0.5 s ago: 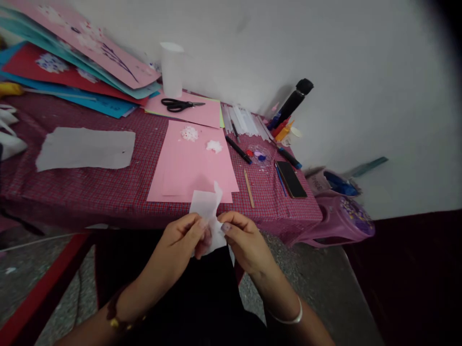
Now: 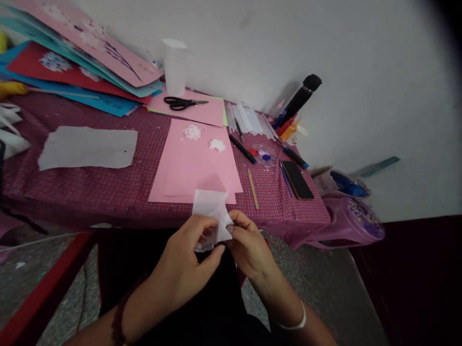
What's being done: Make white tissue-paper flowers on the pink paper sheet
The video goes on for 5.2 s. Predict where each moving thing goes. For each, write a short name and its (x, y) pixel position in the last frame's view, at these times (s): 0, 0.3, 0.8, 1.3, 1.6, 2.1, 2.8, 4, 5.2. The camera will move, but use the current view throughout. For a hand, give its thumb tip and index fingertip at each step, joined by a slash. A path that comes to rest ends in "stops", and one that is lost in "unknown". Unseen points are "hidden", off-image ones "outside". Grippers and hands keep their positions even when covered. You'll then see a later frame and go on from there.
white tissue paper: (213, 216) (213, 222) (226, 247) (228, 248) (226, 257) (243, 250) (177, 218) (189, 169) (196, 190)
left hand: (218, 246)/(220, 230) (203, 219)/(208, 228) (210, 221)/(211, 216) (220, 249)/(228, 209) (241, 238)/(227, 237) (245, 259)/(234, 257) (178, 222)/(169, 224) (210, 196)/(209, 197) (206, 195)/(206, 202)
right hand: (226, 229)/(227, 223) (229, 234)/(229, 225) (242, 219)/(234, 226) (243, 231)/(239, 235) (245, 238)/(239, 242) (242, 238)/(236, 245) (184, 199)/(172, 192) (215, 196)/(209, 199) (214, 197)/(213, 201)

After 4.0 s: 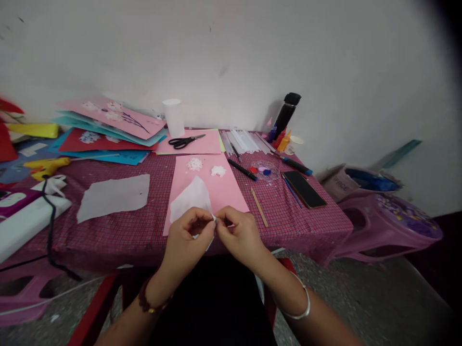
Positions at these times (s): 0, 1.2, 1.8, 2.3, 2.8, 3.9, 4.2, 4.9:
white tissue paper: (193, 202) (201, 219) (202, 215) (202, 216) (208, 214) (215, 232) (218, 235) (222, 239)
left hand: (214, 224)/(213, 224) (210, 223)/(211, 230) (210, 228)/(213, 234) (203, 222)/(202, 225) (202, 221)/(197, 231) (207, 217)/(202, 234) (215, 232)/(212, 246) (214, 221)/(210, 237)
right hand: (219, 222)/(214, 226) (218, 223)/(218, 227) (215, 222)/(216, 223) (218, 223)/(221, 226) (226, 218)/(224, 212) (224, 221)/(223, 223) (221, 223)/(216, 222) (219, 223)/(219, 216)

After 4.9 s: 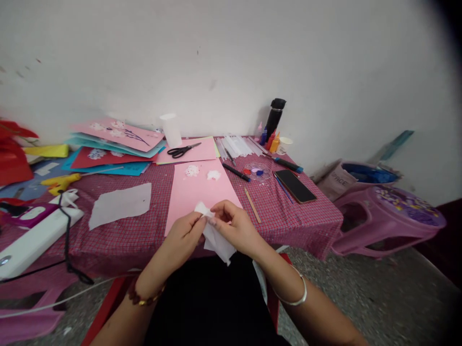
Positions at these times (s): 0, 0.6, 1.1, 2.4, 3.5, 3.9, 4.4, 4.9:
white tissue paper: (215, 234) (214, 237) (212, 232) (219, 222) (229, 205) (238, 207) (231, 210) (229, 207)
left hand: (207, 218)/(205, 232) (215, 228)/(213, 233) (210, 224)/(204, 232) (207, 207)/(204, 216) (213, 222)/(213, 224) (223, 225)/(220, 237) (228, 221)/(228, 222) (230, 223)/(230, 220)
right hand: (212, 219)/(212, 214) (217, 219)/(220, 221) (218, 218)/(223, 219) (225, 204)/(229, 207) (228, 211)/(226, 204) (228, 224)/(225, 222) (231, 224)/(226, 222) (231, 220)/(230, 219)

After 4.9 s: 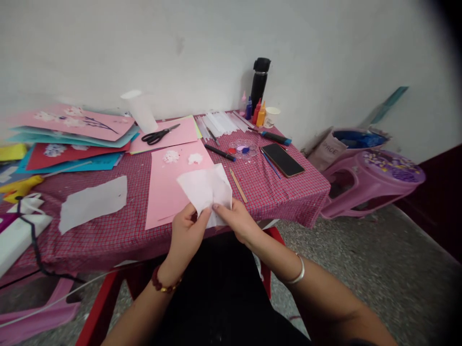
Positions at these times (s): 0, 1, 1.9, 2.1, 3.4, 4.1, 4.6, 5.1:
white tissue paper: (209, 192) (217, 193) (216, 194) (212, 195) (208, 194) (221, 195) (245, 190) (244, 193)
left hand: (211, 209)/(211, 206) (214, 213)/(209, 200) (209, 208)/(205, 199) (217, 215)/(214, 208) (219, 215)/(216, 212) (222, 197)/(217, 207) (254, 202)/(246, 212) (250, 207)/(244, 219)
right hand: (212, 206)/(212, 205) (218, 214)/(218, 204) (218, 213)/(220, 202) (218, 213)/(220, 204) (215, 213)/(223, 207) (229, 206)/(231, 195) (252, 209)/(252, 196) (252, 207)/(249, 200)

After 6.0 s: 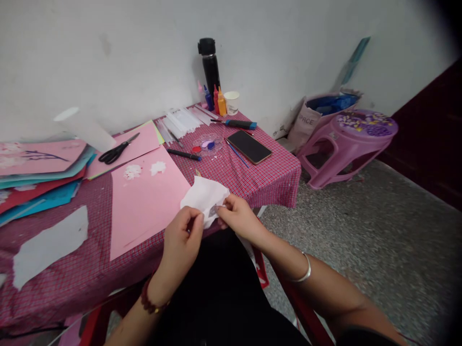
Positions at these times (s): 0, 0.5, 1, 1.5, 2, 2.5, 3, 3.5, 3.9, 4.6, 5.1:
white tissue paper: (205, 199) (206, 204) (193, 207) (191, 211) (199, 208) (195, 208) (198, 210) (200, 212) (202, 213) (197, 219) (192, 225)
left hand: (202, 216)/(202, 224) (202, 227)/(205, 233) (212, 234)/(205, 221) (182, 224)/(193, 234) (202, 233)/(205, 246) (195, 230)/(202, 246) (194, 228)/(191, 249) (191, 231)/(192, 232) (195, 222)/(191, 235) (190, 233)/(193, 223) (193, 235)/(200, 226)
right hand: (215, 210)/(216, 209) (209, 219)/(209, 214) (200, 219)/(202, 226) (200, 206)/(202, 216) (198, 233)/(193, 227) (200, 226)/(198, 220) (197, 228)/(191, 219) (200, 227)/(197, 227) (198, 228)/(196, 224) (198, 219)/(195, 220) (197, 220)/(193, 216)

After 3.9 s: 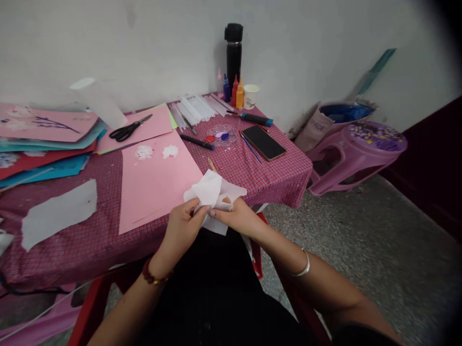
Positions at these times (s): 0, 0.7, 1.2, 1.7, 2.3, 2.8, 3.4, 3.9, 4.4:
white tissue paper: (214, 199) (209, 205) (204, 209) (202, 208) (200, 213) (208, 200) (202, 204) (181, 203) (116, 153)
left hand: (207, 207)/(202, 219) (202, 217)/(204, 208) (207, 218)/(212, 211) (185, 210)/(187, 199) (184, 219)/(181, 226) (212, 216)/(211, 215) (195, 210)/(193, 200) unknown
right hand: (210, 213)/(207, 209) (211, 205)/(206, 205) (209, 206)/(205, 202) (207, 218)/(202, 209) (202, 215)/(198, 211) (214, 207)/(210, 201) (215, 199)/(210, 198) (193, 188)/(191, 189) (130, 174)/(127, 166)

